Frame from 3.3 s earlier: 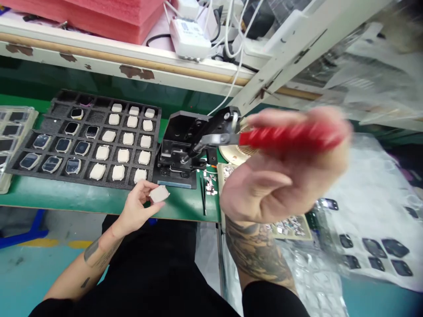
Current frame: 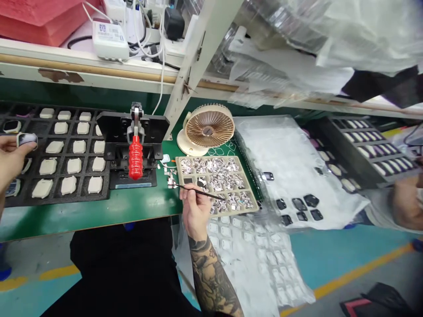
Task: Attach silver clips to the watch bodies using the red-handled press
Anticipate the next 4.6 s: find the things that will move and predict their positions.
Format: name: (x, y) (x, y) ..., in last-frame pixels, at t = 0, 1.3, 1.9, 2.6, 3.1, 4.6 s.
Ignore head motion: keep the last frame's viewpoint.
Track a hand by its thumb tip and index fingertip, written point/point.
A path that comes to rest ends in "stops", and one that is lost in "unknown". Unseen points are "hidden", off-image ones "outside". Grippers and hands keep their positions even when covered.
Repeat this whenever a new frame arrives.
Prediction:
black tweezers: (200, 192) (158, 200) (209, 196) (162, 180) (160, 189) (160, 189)
right hand: (189, 190)/(185, 186) (148, 198)/(146, 196) (206, 194)/(203, 198) (156, 202)/(156, 187) (206, 182)/(202, 180) (146, 190)/(142, 190)

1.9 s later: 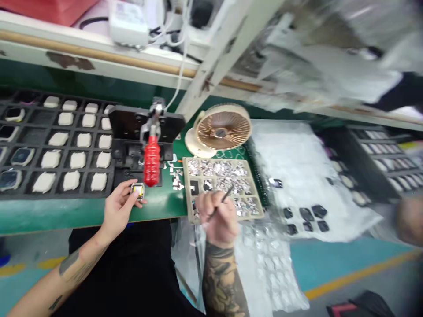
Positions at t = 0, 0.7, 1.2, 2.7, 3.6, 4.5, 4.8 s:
black tweezers: (221, 203) (169, 180) (166, 189) stops
cream watch body: (137, 190) (147, 192) (147, 192) (140, 191) (145, 195) (149, 195) (142, 193)
cream watch back cover: hidden hidden hidden hidden hidden (245, 244) (158, 200)
left hand: (140, 190)/(138, 181) (144, 194)/(141, 187) (144, 195)/(141, 185) (143, 197)/(143, 189) (144, 195)/(134, 183) (151, 200)/(140, 185) (148, 199)/(144, 184)
right hand: (221, 202)/(214, 205) (162, 204)/(162, 188) (215, 186)/(210, 183) (153, 191)/(149, 190) (169, 242)/(170, 231) (239, 244)/(241, 235) (166, 206)/(160, 196)

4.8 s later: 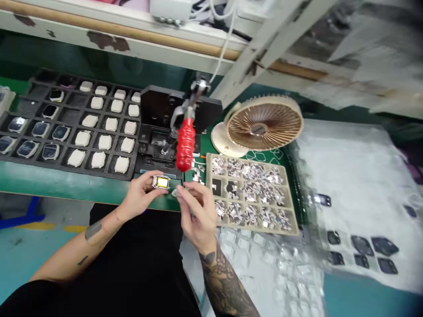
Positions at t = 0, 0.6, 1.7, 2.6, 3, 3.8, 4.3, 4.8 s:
red press handle: (186, 145) (186, 145) (242, 124) (300, 49) hidden hidden (174, 147) (174, 147)
black tweezers: (183, 184) (183, 184) (183, 184) (183, 184) (183, 184) (183, 184) (183, 184) (193, 169)
cream watch body: hidden hidden hidden (170, 172) (183, 175) (79, 110) (76, 99) (79, 97)
cream watch body: (161, 182) (158, 177) (159, 186) (154, 155) (154, 155) (153, 155) hidden hidden
cream watch back cover: (177, 191) (159, 178) hidden hidden hidden hidden hidden hidden
left hand: (165, 190)/(162, 174) (162, 187)/(163, 171) (165, 193)/(161, 180) (152, 167)/(158, 160) (159, 168)/(162, 158) (79, 115)/(78, 104) (69, 104)/(68, 98) (68, 135)/(58, 135)
right hand: (184, 199)/(180, 187) (163, 183)/(159, 174) (188, 140)/(196, 126) (173, 177)/(168, 163) (179, 183)/(182, 166) unknown

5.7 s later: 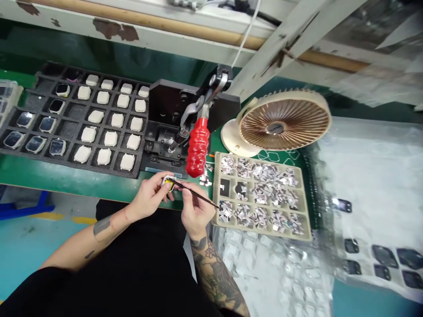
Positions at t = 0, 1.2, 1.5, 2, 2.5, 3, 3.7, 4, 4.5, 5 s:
black tweezers: (195, 193) (214, 198) outside (200, 177) (191, 186) stops
cream watch body: (169, 183) (167, 178) (169, 180) (168, 180) (168, 181) (173, 185) (171, 187) (174, 190) (173, 189) (169, 186)
left hand: (172, 184)/(175, 176) (169, 177)/(171, 169) (171, 182)/(170, 168) (172, 183)/(170, 175) (172, 183)/(168, 175) (173, 188)/(172, 182) (174, 189)/(177, 185) (176, 191)/(177, 192) (175, 190)/(176, 192) (174, 190)/(171, 183)
right hand: (184, 191)/(181, 185) (212, 198)/(204, 197) outside (190, 199)/(191, 184) (252, 175)/(250, 173) (247, 171)/(246, 166) (255, 174)/(253, 172) (191, 187)/(189, 186) (173, 199)/(171, 183) (180, 224)/(180, 213)

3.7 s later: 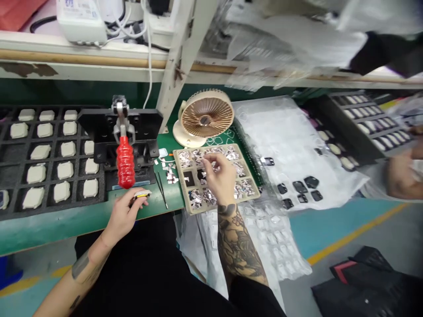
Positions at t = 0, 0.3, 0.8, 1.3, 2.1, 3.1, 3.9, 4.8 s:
cream watch body: (141, 195) (142, 198) (140, 197) (140, 197) (139, 194) (128, 187) (131, 192) (110, 199)
cream watch back cover: hidden hidden hidden hidden (237, 245) (122, 219) (134, 191) hidden
left hand: (144, 196)/(147, 192) (146, 198)/(148, 198) (144, 197)/(147, 198) (143, 198)/(140, 192) (147, 202)/(133, 179) (135, 194)/(130, 179) (137, 199)/(136, 181) (115, 205)/(116, 188)
right hand: (203, 160)/(201, 159) (155, 189)/(153, 189) (145, 207)/(137, 192) (159, 228)/(156, 217) (235, 253)/(235, 241) (124, 219)/(126, 204) (139, 195)/(130, 190) (125, 186)/(131, 156)

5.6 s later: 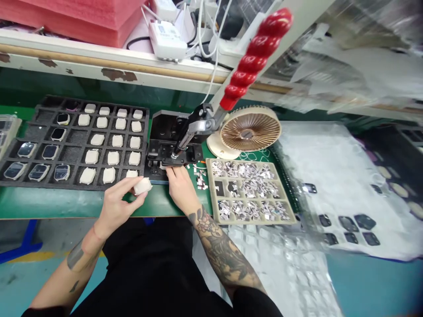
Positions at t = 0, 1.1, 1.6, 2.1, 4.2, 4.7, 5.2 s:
red press handle: (256, 58) (256, 58) (220, 150) (196, 156) hidden hidden (202, 142)
cream watch body: hidden (161, 192) (72, 144) (84, 138) stops
cream watch body: (142, 187) (168, 168) hidden hidden hidden hidden hidden
left hand: (144, 193)/(145, 180) (161, 196)/(164, 187) (68, 145)/(68, 140) (83, 140)/(81, 133) (132, 175)/(131, 157) (76, 199)/(71, 190) outside
right hand: (171, 178)/(161, 167) (168, 204)/(164, 189) (172, 164)/(191, 156) (176, 166)/(196, 159) unknown

